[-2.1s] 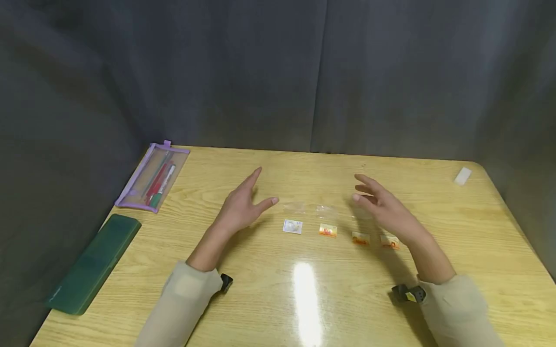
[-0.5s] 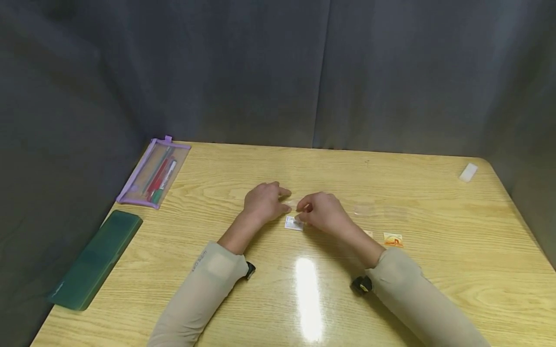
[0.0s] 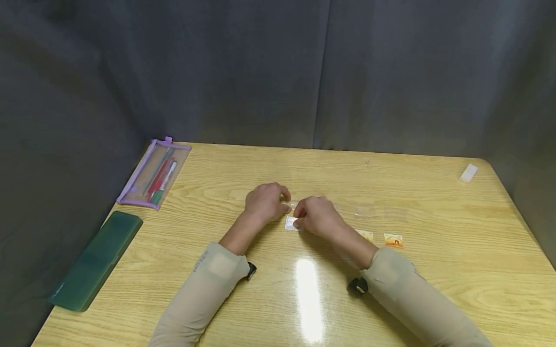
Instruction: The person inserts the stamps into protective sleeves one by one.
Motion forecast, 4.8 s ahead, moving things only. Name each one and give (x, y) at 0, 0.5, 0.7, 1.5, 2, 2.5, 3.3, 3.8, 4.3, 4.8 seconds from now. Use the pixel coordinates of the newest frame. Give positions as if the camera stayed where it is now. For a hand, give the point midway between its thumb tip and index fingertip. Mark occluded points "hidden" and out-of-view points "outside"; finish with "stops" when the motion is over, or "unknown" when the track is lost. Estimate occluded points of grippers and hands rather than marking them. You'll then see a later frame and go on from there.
white stamp: (292, 224) (296, 222) (304, 214) (335, 196) (337, 192) (337, 193) (334, 193) (332, 191) stops
clear plastic stamp sleeve: (293, 205) (294, 202) (292, 195) (301, 193) (303, 193) stops
left hand: (290, 204) (285, 201) (288, 198) (298, 193) (302, 192) stops
right hand: (296, 220) (302, 217) (309, 210) (335, 190) (338, 187) (337, 188) stops

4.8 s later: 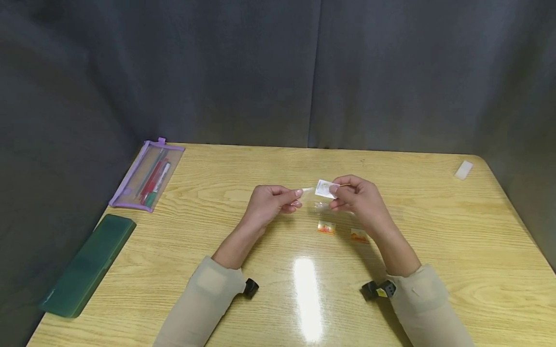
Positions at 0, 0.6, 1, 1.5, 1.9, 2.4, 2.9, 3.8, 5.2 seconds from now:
white stamp: (327, 189) (327, 188) (323, 193) (323, 195) (323, 198) (321, 199) (317, 198) (315, 201) (312, 201)
clear plastic stamp sleeve: (303, 194) (303, 194) (304, 194) (305, 195) (307, 198) (311, 199) stops
right hand: (329, 187) (329, 186) (326, 190) (325, 191) (326, 195) (324, 196) (326, 192) (320, 194) (318, 196)

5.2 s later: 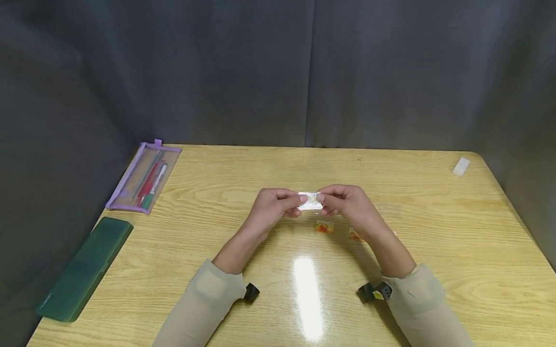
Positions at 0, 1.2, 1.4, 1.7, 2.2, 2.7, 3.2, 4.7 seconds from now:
white stamp: (310, 200) (309, 199) (309, 199) (308, 199) (307, 199) (305, 198) (290, 194) (279, 197)
clear plastic stamp sleeve: (310, 200) (309, 199) (309, 199) (308, 199) (307, 199) (305, 198) (290, 194) (279, 197)
left hand: (305, 197) (303, 196) (301, 196) (299, 195) (298, 195) (296, 192) (285, 190) (271, 192)
right hand: (315, 195) (316, 195) (317, 195) (318, 196) (318, 194) (320, 192) (328, 191) (333, 195)

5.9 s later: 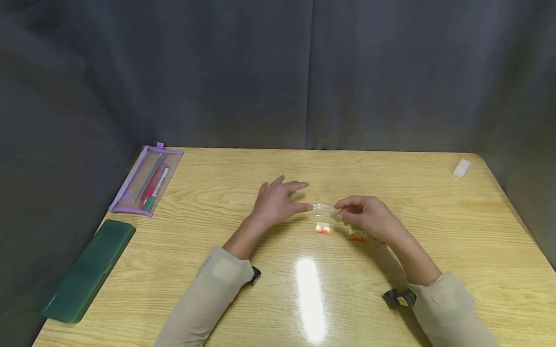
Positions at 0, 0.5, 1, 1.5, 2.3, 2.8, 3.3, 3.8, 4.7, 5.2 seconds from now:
orange and yellow stamp: (324, 228) (324, 228) (324, 228) (324, 229) (325, 229) (328, 221) (335, 205) (338, 198) stops
clear plastic stamp sleeve: (324, 209) (324, 209) (324, 209) (323, 210) (323, 211) (322, 212) (308, 200) (306, 193) stops
left hand: (309, 194) (315, 200) (318, 201) (319, 204) (317, 208) (315, 207) (311, 200) (301, 191) (304, 196) (308, 198)
right hand: (334, 210) (328, 215) (326, 219) (326, 224) (327, 226) (331, 218) (335, 203) (338, 193) stops

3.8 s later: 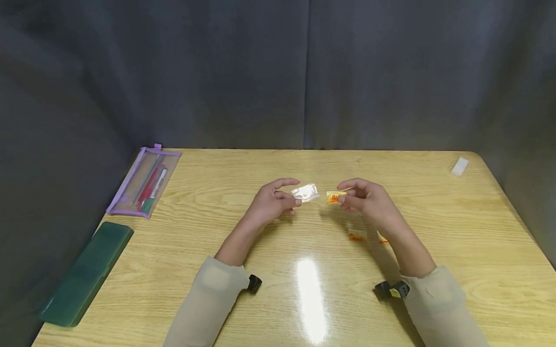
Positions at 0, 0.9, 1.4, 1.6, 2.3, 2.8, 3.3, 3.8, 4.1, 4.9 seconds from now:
left hand: (300, 191) (303, 196) (306, 198) (307, 200) (309, 200) (309, 197) stops

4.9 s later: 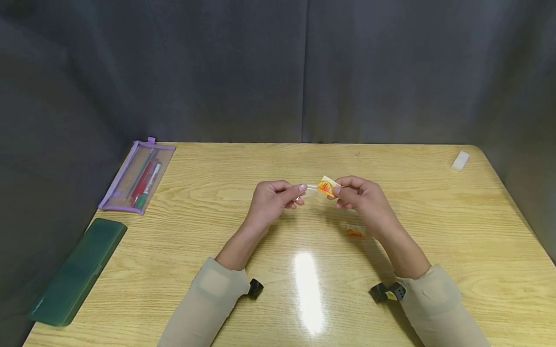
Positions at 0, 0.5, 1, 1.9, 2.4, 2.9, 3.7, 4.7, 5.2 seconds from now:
orange and yellow stamp: (328, 187) (323, 195) (323, 196) (324, 198) (323, 199) (321, 198) stops
clear plastic stamp sleeve: (308, 190) (309, 189) (310, 189) (312, 193) (317, 198) stops
left hand: (304, 190) (304, 190) (303, 190) (306, 193) (311, 195) (310, 196) (311, 197) stops
right hand: (330, 188) (327, 194) (326, 196) (326, 197) (324, 196) (328, 192) (325, 196) stops

